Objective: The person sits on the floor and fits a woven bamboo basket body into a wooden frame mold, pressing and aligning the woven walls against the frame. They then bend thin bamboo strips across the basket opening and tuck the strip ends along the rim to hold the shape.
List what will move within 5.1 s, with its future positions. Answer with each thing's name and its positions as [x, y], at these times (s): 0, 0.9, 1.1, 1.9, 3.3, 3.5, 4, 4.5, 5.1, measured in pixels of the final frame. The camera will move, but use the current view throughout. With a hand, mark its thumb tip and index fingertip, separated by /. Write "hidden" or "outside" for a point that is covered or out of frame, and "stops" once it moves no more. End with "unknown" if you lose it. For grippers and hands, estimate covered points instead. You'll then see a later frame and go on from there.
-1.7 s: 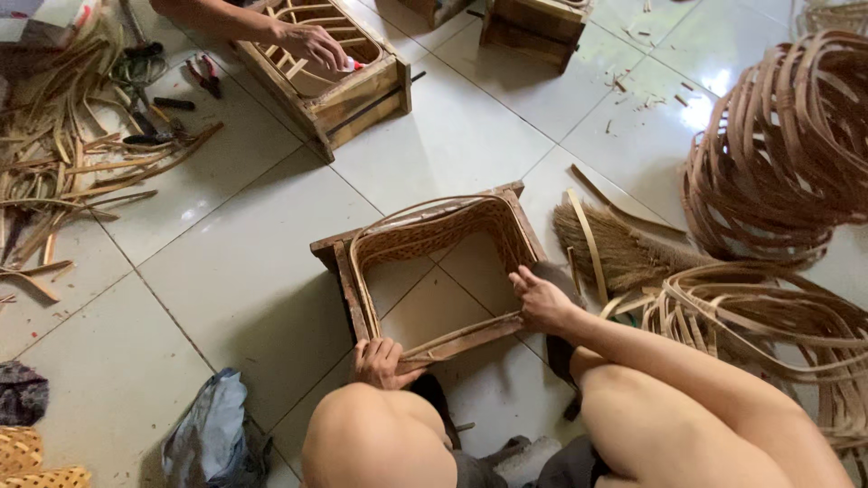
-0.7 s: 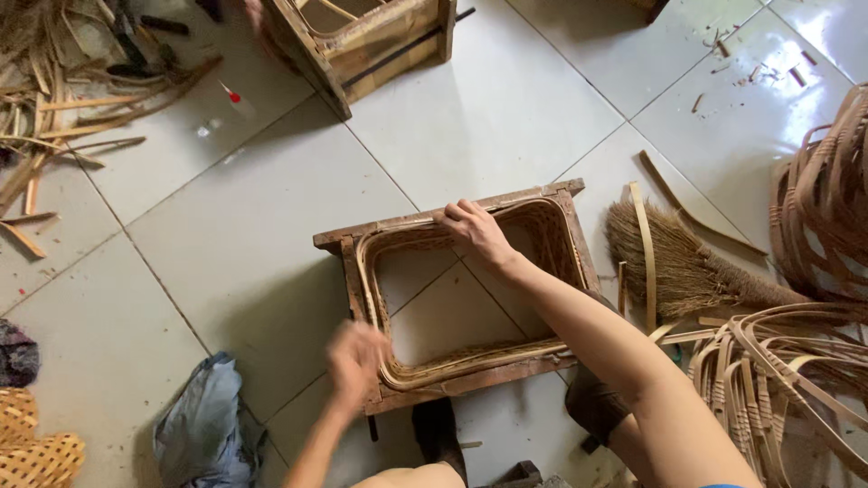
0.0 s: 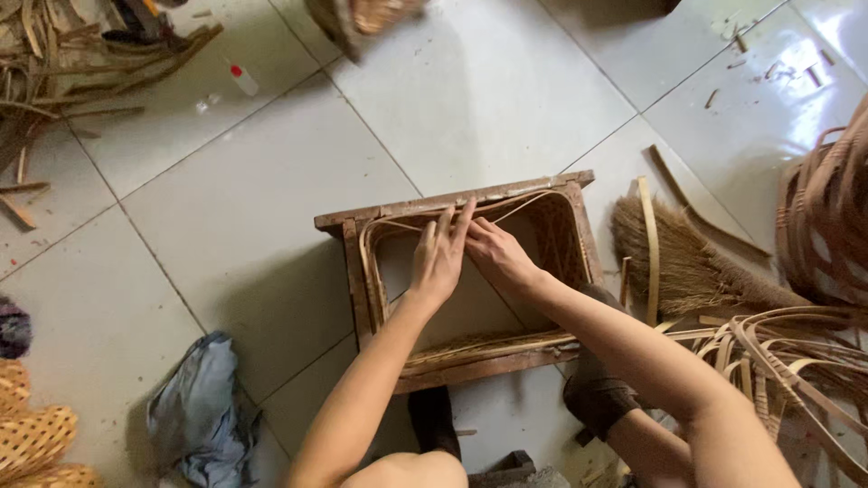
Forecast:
wooden frame mold with woven basket body: [472, 282] [472, 282] [472, 282] [472, 282] [472, 282] [461, 295] [457, 294] [466, 292] [474, 284]
thin bamboo rim hoop: [475, 282] [473, 279] [474, 277] [476, 277] [462, 285] [456, 292] [454, 291] [467, 285] [475, 296]
left hand: [448, 243]/[472, 197] [477, 249]/[476, 225] [480, 251]/[478, 227] [484, 264]/[483, 239] [474, 243]/[473, 238] [472, 256]/[469, 251] [467, 246]/[463, 246] [475, 242]/[470, 237] [498, 241]/[457, 196]
right hand: [468, 253]/[456, 238] [366, 288]/[367, 265] [368, 288]/[370, 264] [369, 289]/[375, 274] [574, 261]/[584, 242] [574, 259]/[576, 243] [570, 238]/[574, 237] [646, 332]/[629, 307] [485, 385]/[476, 375]

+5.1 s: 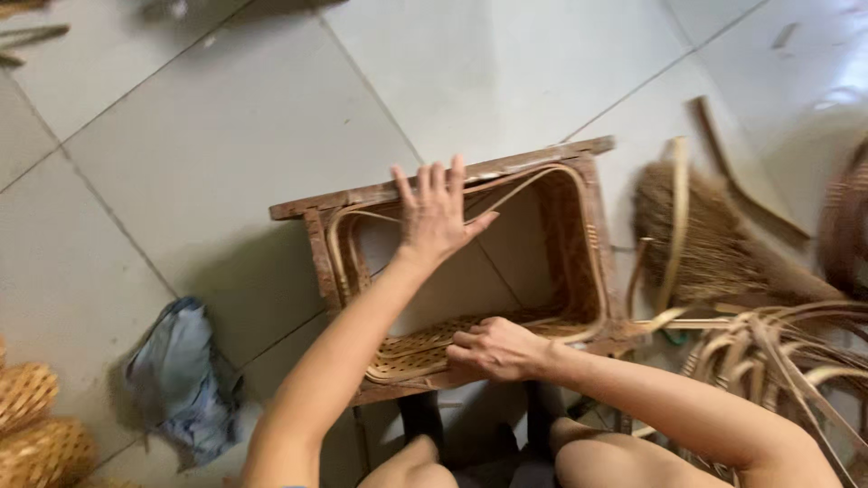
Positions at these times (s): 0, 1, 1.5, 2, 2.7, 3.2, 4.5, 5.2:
left hand: [498, 212]/[454, 152] [493, 202]/[456, 172] [407, 196]/[380, 180] [335, 241]/[319, 242] [449, 293]/[448, 265] [487, 212]/[445, 172] [499, 372]/[510, 320] [501, 365]/[507, 321]
right hand: [470, 367]/[462, 355] [444, 355]/[455, 342] [456, 262]/[449, 250] [448, 215]/[445, 206] [504, 260]/[489, 240] [458, 363]/[465, 353] [529, 297]/[526, 288] [344, 281]/[363, 275]

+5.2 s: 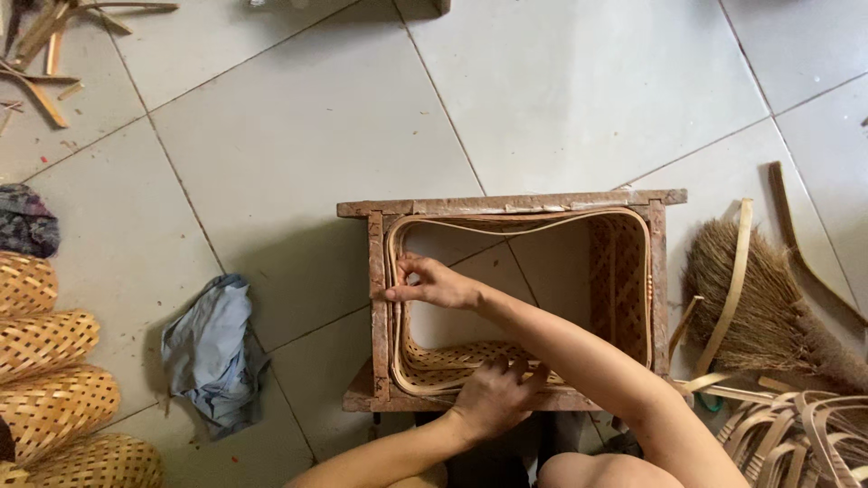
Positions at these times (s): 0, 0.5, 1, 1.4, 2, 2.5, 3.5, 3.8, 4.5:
wooden frame mold with woven basket body: [515, 301] [515, 301] [515, 301] [489, 301] [410, 208] [412, 200] [492, 294] [499, 308] [496, 316]
thin bamboo rim hoop: [518, 304] [519, 302] [517, 302] [494, 303] [422, 219] [425, 215] [500, 306] [505, 316] [503, 326]
knife with dark blade and wooden handle: hidden hidden hidden hidden [612, 376] [625, 383] [774, 262] [575, 191] [502, 170]
left hand: [531, 408]/[545, 364] [532, 403]/[544, 367] [532, 402]/[541, 376] [509, 405]/[515, 372] [392, 335]/[431, 287] [508, 305]/[477, 284] [425, 223]/[421, 185] [416, 236]/[421, 211] [412, 256]/[415, 236]
right hand: [390, 296]/[408, 292] [388, 297]/[406, 293] [392, 299]/[406, 292] [425, 309]/[426, 299] [649, 389]/[656, 387] [595, 421]/[621, 412] [734, 247]/[706, 230] [502, 203]/[488, 185] [462, 214]/[443, 201]

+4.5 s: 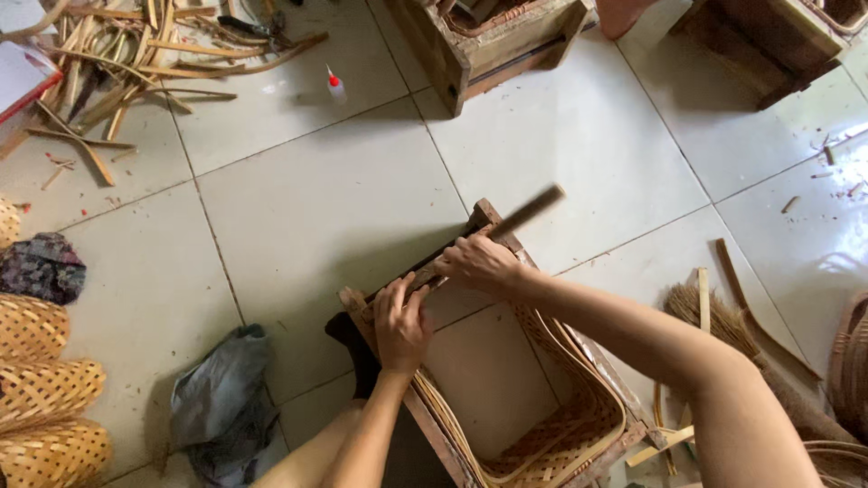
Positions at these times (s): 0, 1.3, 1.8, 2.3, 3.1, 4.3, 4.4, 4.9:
wooden frame mold with woven basket body: [491, 363] [491, 360] [492, 362] [501, 362] [508, 352] [444, 355] [443, 353] [498, 386]
thin bamboo rim hoop: [499, 369] [498, 366] [498, 366] [504, 367] [506, 361] [503, 397] stops
knife with dark blade and wooden handle: [495, 235] [467, 213] [447, 229] [619, 278] [637, 381] stops
pale flat bamboo strip: [705, 319] [705, 319] [705, 319] [705, 319] [705, 319] [695, 360] [694, 359] [732, 359]
left hand: [418, 305]/[421, 288] [421, 298]/[415, 291] [417, 298]/[414, 292] [430, 294]/[430, 271] [406, 259]/[427, 274] [527, 439]/[521, 420] [524, 439]/[518, 420] [544, 387]/[536, 352]
right hand: [459, 272]/[443, 261] [433, 276]/[449, 266] [429, 272]/[428, 270] [597, 254]/[601, 259] [431, 241]/[430, 255] [694, 406]/[705, 405] [684, 413]/[703, 415] [742, 367]/[740, 357]

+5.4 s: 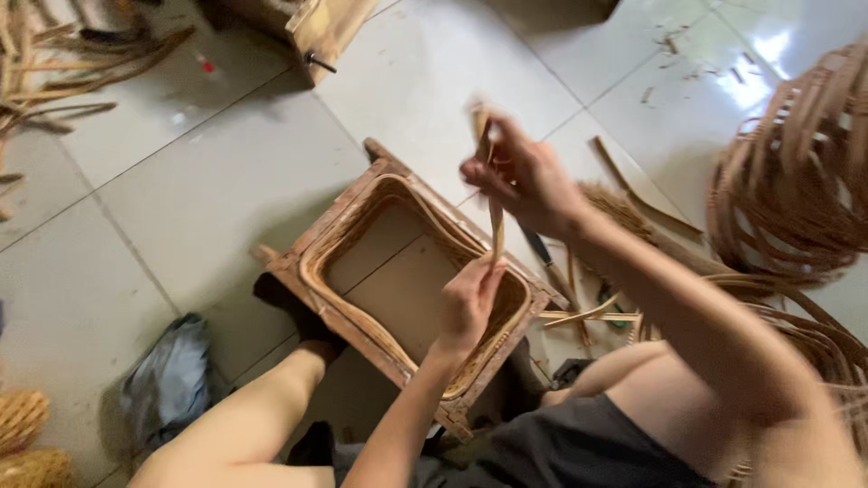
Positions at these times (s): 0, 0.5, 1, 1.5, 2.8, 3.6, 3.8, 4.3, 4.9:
pale flat bamboo strip: [494, 197] [431, 360] [412, 384] [417, 380] [441, 227] [421, 251] [424, 254] [442, 253] [439, 260]
left hand: [502, 270]/[505, 260] [468, 272]/[476, 214] [476, 282]/[465, 241] [478, 280]/[467, 241] [495, 297]/[492, 295] [469, 293]/[462, 273] [475, 287]/[465, 266] [466, 264]/[457, 245] [433, 285]/[450, 249]
right hand: [464, 157]/[480, 101] [338, 319]/[330, 295] [350, 328]/[356, 332] [350, 333]/[340, 315] [398, 191]/[416, 188] [381, 223]/[383, 218] [390, 231]/[385, 216] [530, 270]/[527, 263] [593, 289]/[593, 281]

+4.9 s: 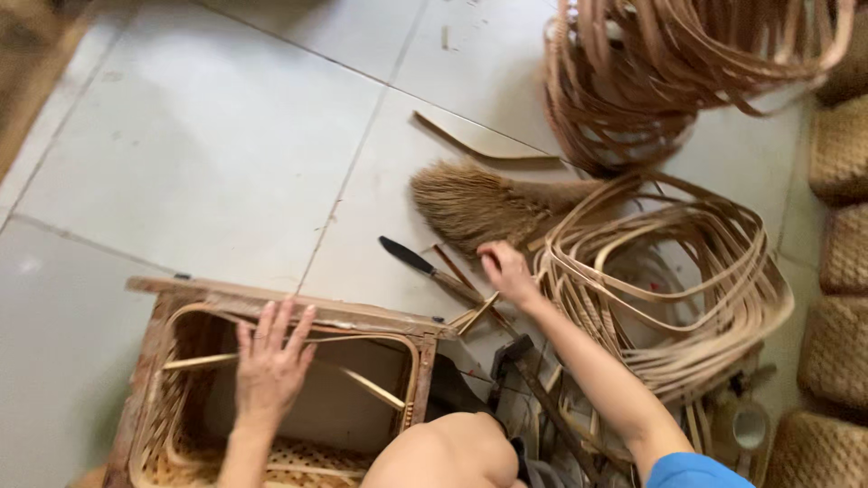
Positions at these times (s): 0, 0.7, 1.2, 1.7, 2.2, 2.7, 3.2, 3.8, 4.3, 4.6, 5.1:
hammer with dark metal head: [536, 390] [530, 353] [423, 350] [406, 358] [384, 294] [212, 261] [520, 338] [501, 341] [501, 341] hidden hidden
brown bent bamboo strip: [481, 157] [481, 157] [481, 157] [481, 157] [481, 157] [481, 157] [481, 157] [481, 158] [374, 92] [223, 369] [248, 372]
left hand: [319, 347]/[312, 304] [341, 323]/[331, 295] [309, 323]/[315, 315] [309, 321]/[315, 311] [183, 325]/[148, 309] [182, 345]/[162, 326] [208, 352]/[164, 336] [398, 441]/[390, 424] [409, 446]/[397, 415] [354, 388]/[345, 365] [368, 372]/[369, 362]
right hand: [479, 255]/[476, 246] [507, 389]/[503, 370] [484, 400]/[445, 341] [463, 390]/[425, 332] [405, 296]/[398, 281] [254, 255]/[254, 247] [510, 333]/[519, 311] [466, 148]/[474, 131] [386, 110]/[385, 105] [285, 399]/[279, 382] [151, 366]/[180, 342]

